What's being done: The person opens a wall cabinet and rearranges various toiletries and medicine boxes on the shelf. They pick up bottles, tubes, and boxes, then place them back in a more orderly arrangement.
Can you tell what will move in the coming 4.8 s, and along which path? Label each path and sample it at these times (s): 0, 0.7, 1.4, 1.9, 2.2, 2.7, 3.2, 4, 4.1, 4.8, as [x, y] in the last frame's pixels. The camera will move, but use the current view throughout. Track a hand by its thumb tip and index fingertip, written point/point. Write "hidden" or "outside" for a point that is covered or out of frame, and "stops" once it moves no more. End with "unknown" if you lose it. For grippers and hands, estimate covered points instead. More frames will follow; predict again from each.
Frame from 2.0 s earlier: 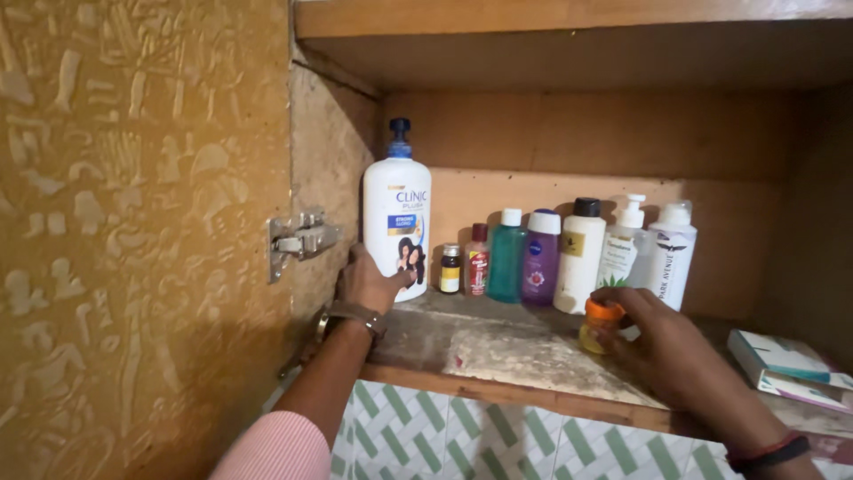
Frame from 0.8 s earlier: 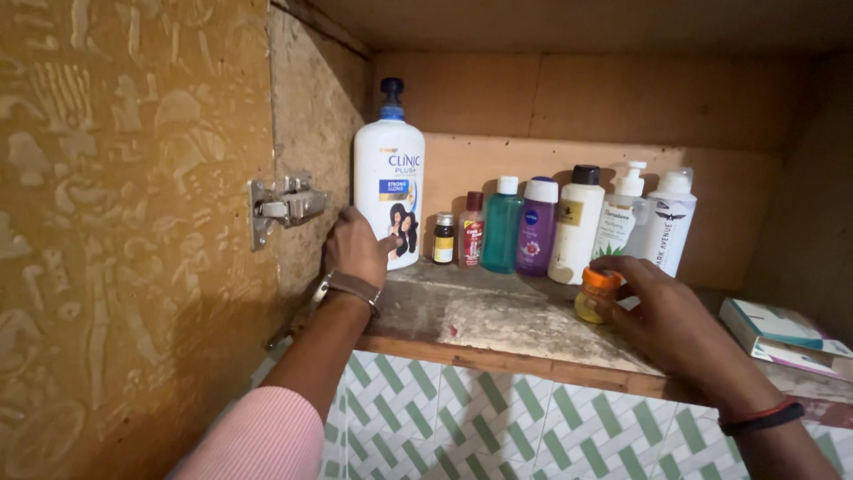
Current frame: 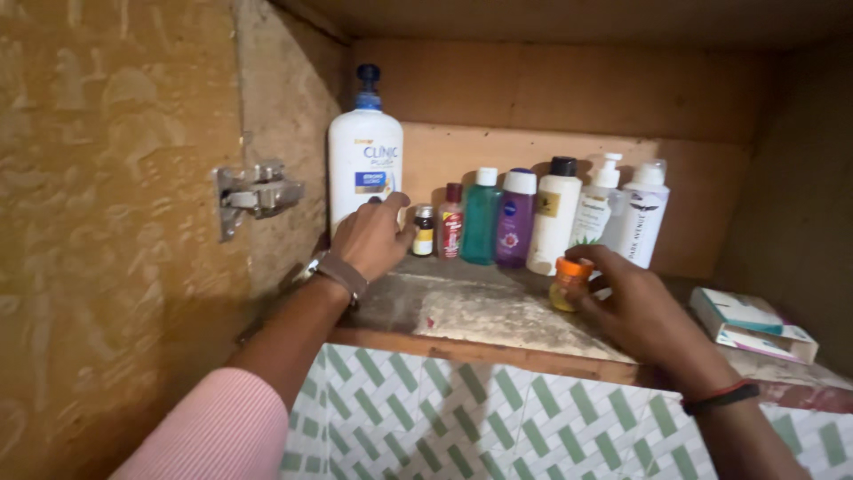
small yellow jar with orange lid: [569, 284] [568, 280] [572, 279] [575, 278] [577, 277] hidden hidden [708, 272] stops
small brown medicine bottle with yellow label: [422, 232] [425, 232] [680, 237] [655, 279] stops
white Park Avenue spray can: [641, 219] [641, 219] [641, 219] [641, 219] [641, 219] [641, 219] [627, 228] [641, 159] [566, 164] [412, 205]
left hand: [409, 228]/[402, 205] [431, 221]/[415, 200] [709, 220]/[691, 197] [756, 208]/[733, 186] [560, 210]/[548, 203] [418, 247]/[403, 235] [407, 242]/[396, 242] [382, 213]/[375, 216] [378, 210]/[370, 213] [391, 227]/[378, 223]
right hand: [566, 287]/[571, 259] [567, 286]/[574, 255] [569, 301]/[577, 284] [577, 305]/[575, 272] [573, 285]/[589, 239] [640, 256]/[691, 221] [641, 223]/[690, 198] [608, 192]/[667, 161] [543, 190]/[581, 155] [402, 226]/[432, 197]

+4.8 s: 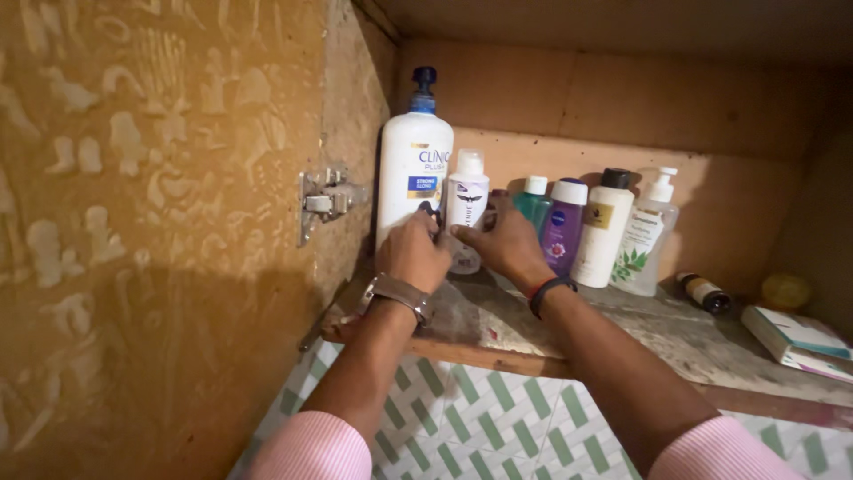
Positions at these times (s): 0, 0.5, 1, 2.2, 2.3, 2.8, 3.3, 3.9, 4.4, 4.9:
small red bottle: [497, 201] [497, 201] [497, 201] [714, 214] [760, 236] [750, 296] stops
clear Himalaya pump bottle: [645, 237] [645, 237] [645, 237] [645, 237] [645, 237] [645, 237] [645, 237] [653, 237] [677, 224] [528, 196]
left hand: [446, 233]/[432, 228] [457, 254]/[443, 237] [461, 256]/[449, 249] [461, 262]/[446, 252] [463, 262]/[447, 253] [465, 260]/[450, 252] [468, 264]/[460, 249] [468, 265]/[456, 247] [468, 264]/[454, 249] [464, 258]/[451, 245]
right hand: [456, 231]/[484, 203] [465, 253]/[491, 232] [486, 235]/[494, 225] [754, 180]/[783, 174] [789, 218]/[816, 212] [763, 236]/[778, 231] [636, 242]/[685, 210] [638, 252]/[666, 235] [657, 239]/[703, 215] [520, 211]/[546, 192]

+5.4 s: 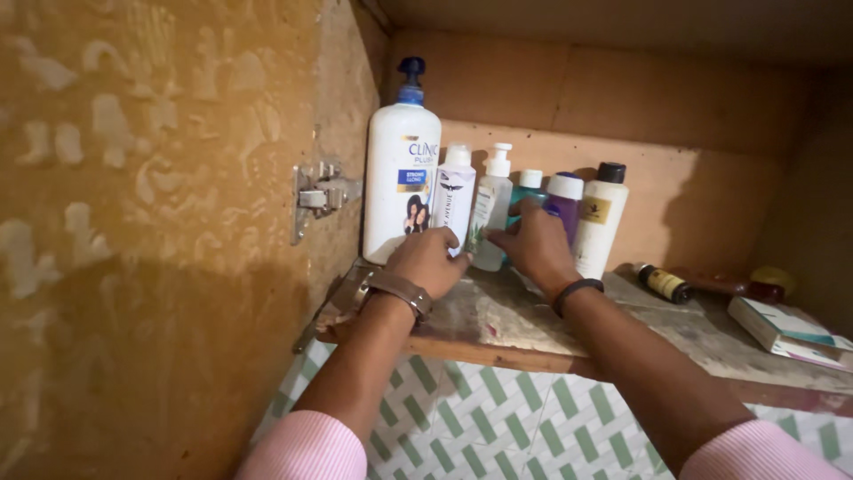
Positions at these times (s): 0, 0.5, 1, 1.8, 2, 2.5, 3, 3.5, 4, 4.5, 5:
green bottle with white cap: [526, 195] [526, 195] [529, 222] [715, 266] [713, 271] [706, 306] stops
cream bottle with black cap: [600, 221] [600, 221] [600, 221] [600, 221] [600, 221] [602, 226] [610, 182] [525, 217] stops
purple Nivea bottle: [562, 208] [562, 208] [562, 208] [562, 208] [562, 208] [562, 208] [562, 208] [562, 208] [557, 227] [666, 222] [687, 288]
right hand: [490, 235]/[516, 214] [596, 198]/[658, 173] [526, 200]/[532, 161] [729, 257]/[775, 236] [714, 268]/[743, 241] [583, 228]/[633, 196] [597, 194]/[640, 163] [522, 234]/[549, 208] [550, 227]/[571, 216] [654, 228]/[681, 215] [666, 235]/[689, 219]

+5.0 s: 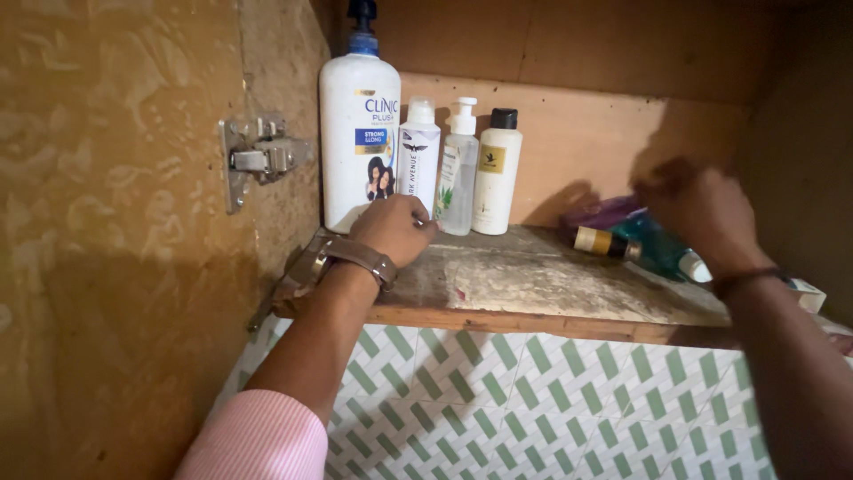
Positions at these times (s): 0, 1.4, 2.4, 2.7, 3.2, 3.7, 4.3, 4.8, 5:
green bottle with white cap: [662, 249] [554, 189] [546, 190] [549, 189] [548, 187] [555, 188] [542, 185] stops
right hand: [637, 189]/[659, 172] [565, 169]/[596, 146] [542, 200]/[582, 157] [537, 220]/[568, 188] [533, 226]/[561, 228] [541, 228]/[567, 234] [533, 224]/[555, 231] [641, 198]/[645, 197] [646, 248]/[650, 227]

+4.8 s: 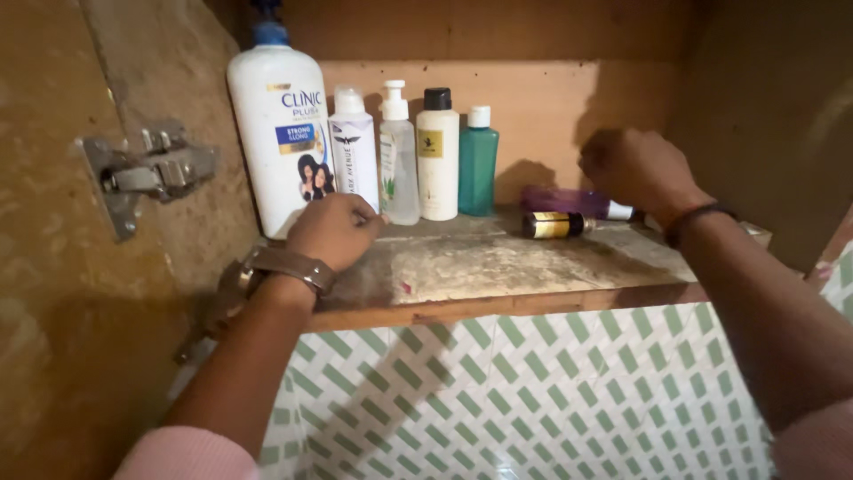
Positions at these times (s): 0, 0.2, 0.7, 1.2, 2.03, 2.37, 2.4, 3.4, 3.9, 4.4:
small red bottle: [644, 194] [644, 194] [644, 194] [644, 194] [644, 194] [644, 194] [644, 194] [581, 168] [587, 152] [540, 170]
purple Nivea bottle: [573, 204] [573, 204] [571, 157] [527, 148] [508, 157] stops
right hand: [585, 162]/[590, 160] [596, 211]/[599, 189] [578, 154]/[586, 132] [526, 127]/[557, 104] [528, 188]/[538, 189] [520, 190]/[540, 207] [522, 190]/[542, 205] [590, 179]/[589, 163] [575, 166]/[577, 134] [536, 179]/[557, 119]

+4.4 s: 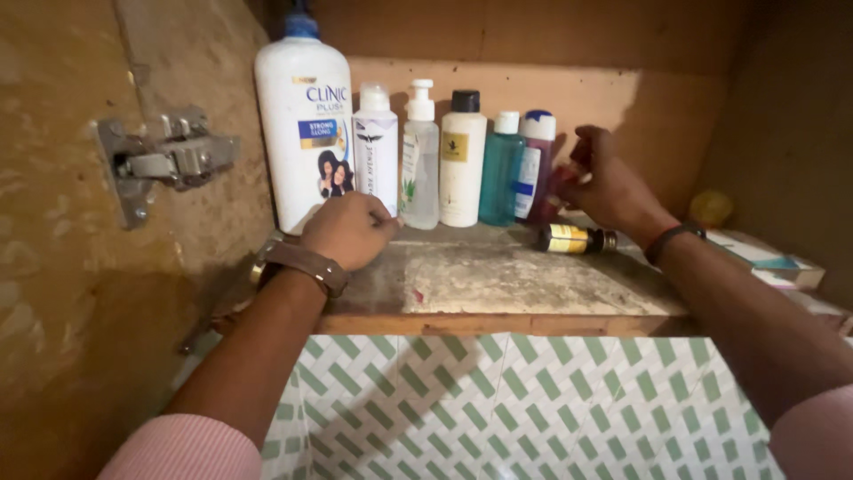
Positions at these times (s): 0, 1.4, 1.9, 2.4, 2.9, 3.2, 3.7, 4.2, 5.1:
small brown medicine bottle with yellow label: [576, 240] [576, 240] [576, 240] [576, 240] [576, 240] [576, 240] [600, 200] [624, 160] [571, 199]
small red bottle: [564, 180] [562, 182] [582, 152] [562, 178] [553, 179] stops
left hand: [395, 226]/[384, 226] [392, 227]/[382, 226] [356, 165]/[356, 164] [375, 192]/[366, 195] [379, 198]/[367, 200] [384, 203]/[372, 204] [386, 211]/[375, 209] [388, 219]/[380, 218] [392, 224]/[382, 225]
right hand: [557, 189]/[584, 127] [556, 188]/[575, 172] [575, 157]/[593, 146] [560, 173]/[579, 163] [609, 122]/[629, 124] [566, 166]/[575, 168] [532, 232]/[552, 228] [581, 188]/[600, 158] [578, 217]/[602, 178]

